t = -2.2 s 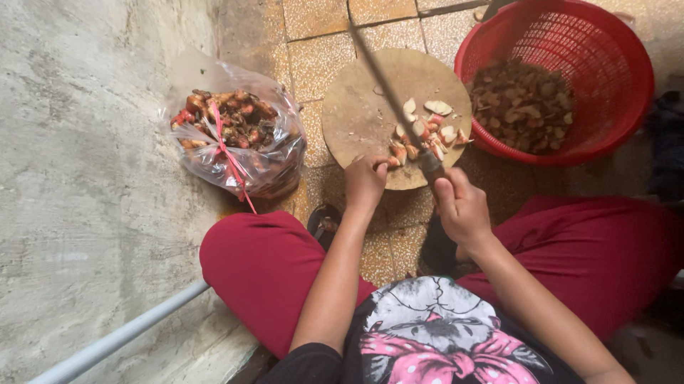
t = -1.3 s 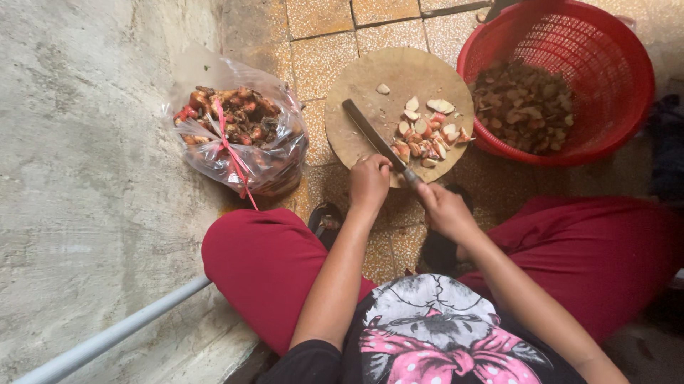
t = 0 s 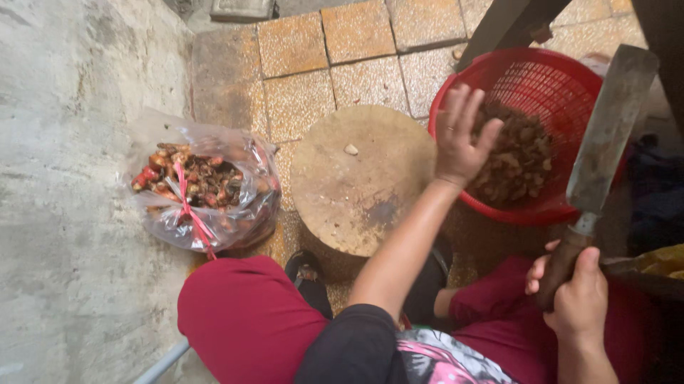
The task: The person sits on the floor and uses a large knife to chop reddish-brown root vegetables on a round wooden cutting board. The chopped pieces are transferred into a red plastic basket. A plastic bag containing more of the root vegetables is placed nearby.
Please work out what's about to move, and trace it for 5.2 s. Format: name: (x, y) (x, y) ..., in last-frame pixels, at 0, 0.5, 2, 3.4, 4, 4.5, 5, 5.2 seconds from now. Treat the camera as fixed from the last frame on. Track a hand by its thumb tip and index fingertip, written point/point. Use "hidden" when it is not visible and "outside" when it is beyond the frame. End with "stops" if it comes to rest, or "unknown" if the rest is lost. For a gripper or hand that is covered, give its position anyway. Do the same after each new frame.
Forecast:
large knife with wooden handle: (596, 176) (572, 178) (389, 206) (388, 202) (387, 188) (393, 175) (414, 173) (381, 205)
knobby brown root: hidden hidden (209, 176) (360, 204) (365, 204) (365, 205) (366, 202) (368, 213)
left hand: (504, 126)/(481, 84) (492, 170)/(472, 127) (234, 179)/(210, 178) (352, 220)/(341, 201) (360, 218)/(350, 198) (360, 218)/(352, 196) (366, 217)/(354, 195) (366, 223)/(358, 192)
right hand: (600, 248)/(552, 244) (575, 249)/(539, 248) (390, 260)/(402, 256) (420, 266)/(421, 255) (417, 249)/(418, 244) (423, 247)/(421, 240) (431, 255)/(429, 245) (406, 247)/(416, 246)

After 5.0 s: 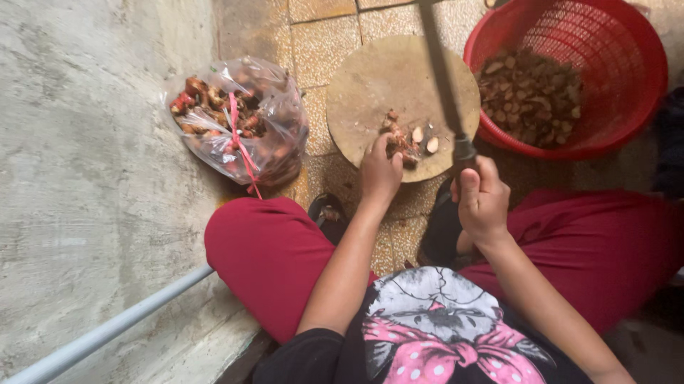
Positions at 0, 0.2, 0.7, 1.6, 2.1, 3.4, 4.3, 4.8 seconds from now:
large knife with wooden handle: (449, 101) (412, 146) (447, 107) (405, 150) (425, 141) (419, 139) (425, 131) (419, 147)
knobby brown root: (399, 140) (401, 149) (408, 144) (399, 151) (405, 136) (406, 150) (405, 154) (400, 150)
left hand: (399, 155)/(388, 134) (399, 159)/(392, 128) (413, 154)/(414, 148) (403, 161)/(391, 146) (402, 152)/(400, 134) (400, 162)/(394, 145) (409, 161)/(396, 148) (398, 147)/(390, 139)
right hand: (464, 177)/(461, 175) (436, 184)/(445, 188) (478, 167)/(473, 168) (434, 188)/(434, 204) (448, 181)/(445, 194) (447, 182)/(447, 188) (445, 186)/(444, 193) (444, 190)/(447, 199)

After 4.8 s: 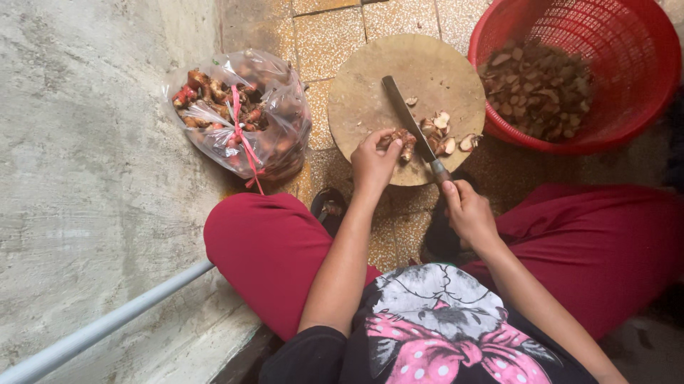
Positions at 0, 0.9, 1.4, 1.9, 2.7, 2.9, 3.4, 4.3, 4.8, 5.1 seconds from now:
large knife with wooden handle: (420, 140) (416, 137) (439, 104) (439, 102) (411, 142) (419, 138) (416, 140) (418, 125) (421, 116) (405, 148)
knobby brown root: (401, 143) (400, 141) (405, 145) (411, 144) (386, 144) (403, 149) (405, 151) (405, 153) (405, 150) (401, 156)
left hand: (398, 141)/(391, 132) (397, 143)/(392, 147) (396, 145)/(391, 152) (404, 147)/(398, 156) (389, 152)/(383, 157) (395, 150)/(393, 149) (400, 150)/(396, 151) (395, 155)/(390, 158) (399, 155)/(393, 159) (401, 156)/(395, 160)
right hand: (445, 184)/(448, 193) (447, 185)/(449, 195) (462, 186)/(459, 178) (468, 178)/(463, 178) (442, 186)/(453, 190) (447, 181)/(450, 190) (444, 176)/(445, 189) (450, 178)/(449, 186) (452, 183)/(453, 179) (434, 182)/(444, 190)

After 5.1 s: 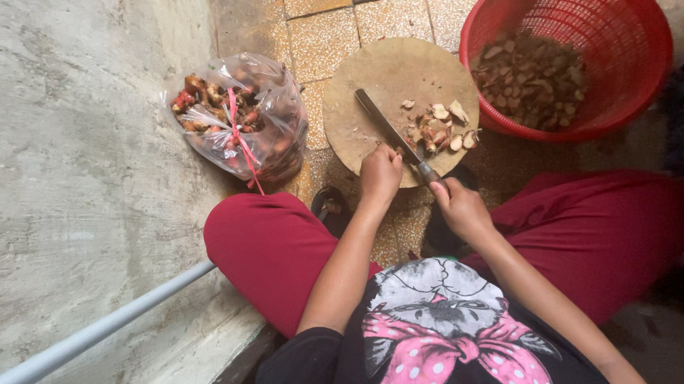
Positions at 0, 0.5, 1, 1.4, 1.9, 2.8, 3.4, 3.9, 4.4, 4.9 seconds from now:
large knife with wooden handle: (402, 146) (399, 146) (421, 126) (523, 84) (560, 62) (408, 107) stops
branched red root: (183, 101) (183, 101) (183, 101) (183, 101) (183, 101) (183, 101) (183, 106) (196, 90) (253, 51) (380, 120)
left hand: (398, 154)/(392, 158) (396, 158)/(389, 160) (397, 194)/(382, 204) (455, 167)/(412, 112) (517, 102)/(490, 45) (314, 97)/(282, 108) (189, 115)/(183, 110) (206, 105)/(191, 97) (252, 50)/(244, 35) (386, 124)/(365, 112)
right hand: (431, 179)/(442, 186) (431, 185)/(439, 194) (456, 167)/(443, 184) (557, 148)/(536, 167) (574, 139)/(541, 152) (499, 134)/(490, 135) (445, 146)/(450, 135) (438, 148)/(446, 135) (492, 140)/(494, 137) (403, 145)/(407, 136)

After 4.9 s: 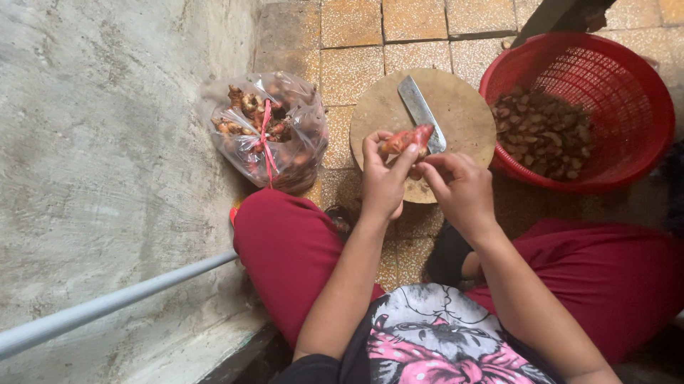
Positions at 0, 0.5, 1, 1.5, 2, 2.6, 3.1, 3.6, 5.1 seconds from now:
large knife with wooden handle: (434, 135) (436, 147) (408, 165) (407, 157) (398, 168) (418, 160) (420, 164) (448, 151) (406, 174)
branched red root: (407, 141) (407, 175) (397, 174) (401, 174) (409, 164) (405, 167) (402, 170) (408, 164) (390, 181)
left hand: (411, 146)/(392, 134) (410, 165)/(389, 164) (388, 178)/(386, 169) (393, 181)/(385, 176) (390, 175)/(388, 170) (390, 171)/(384, 171) (392, 208)/(403, 203) (379, 164)/(387, 167) (380, 186)/(376, 180)
right hand: (424, 167)/(429, 160) (438, 202)/(453, 167) (429, 216)/(442, 202) (427, 206)/(436, 193) (419, 216)/(434, 200) (434, 209)/(435, 207) (435, 207)/(437, 213) (442, 195)/(448, 204) (429, 202)/(434, 207)

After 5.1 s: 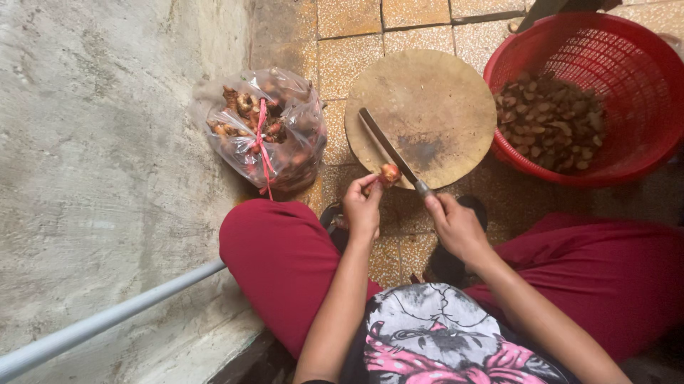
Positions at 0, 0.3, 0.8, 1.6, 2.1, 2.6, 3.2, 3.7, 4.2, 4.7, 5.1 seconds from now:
large knife with wooden handle: (404, 167) (422, 116) (413, 159) (428, 147) (401, 163) (400, 159) (417, 152) (419, 151) (427, 135) (423, 151) (428, 144)
branched red root: (389, 174) (392, 167) (392, 172) (386, 169) (391, 170) (389, 164) (398, 164) (405, 167) (406, 154) (405, 171) (411, 154)
left hand: (379, 180)/(375, 174) (378, 178)/(374, 172) (382, 183)/(379, 173) (380, 180)/(375, 174) (385, 179)/(382, 173) (386, 175)/(378, 170) (384, 165)/(374, 154) (391, 168)/(383, 156) (362, 159)/(349, 146) (396, 183)/(397, 167) (398, 163)/(394, 157)
right hand: (428, 196)/(434, 201) (443, 198)/(442, 177) (445, 187)/(431, 206) (451, 175)/(444, 199) (427, 193)/(432, 202) (430, 193)/(439, 198) (440, 192)/(449, 196) (447, 185)/(453, 190) (449, 186)/(448, 191) (448, 182)/(435, 201) (447, 181)/(451, 193)

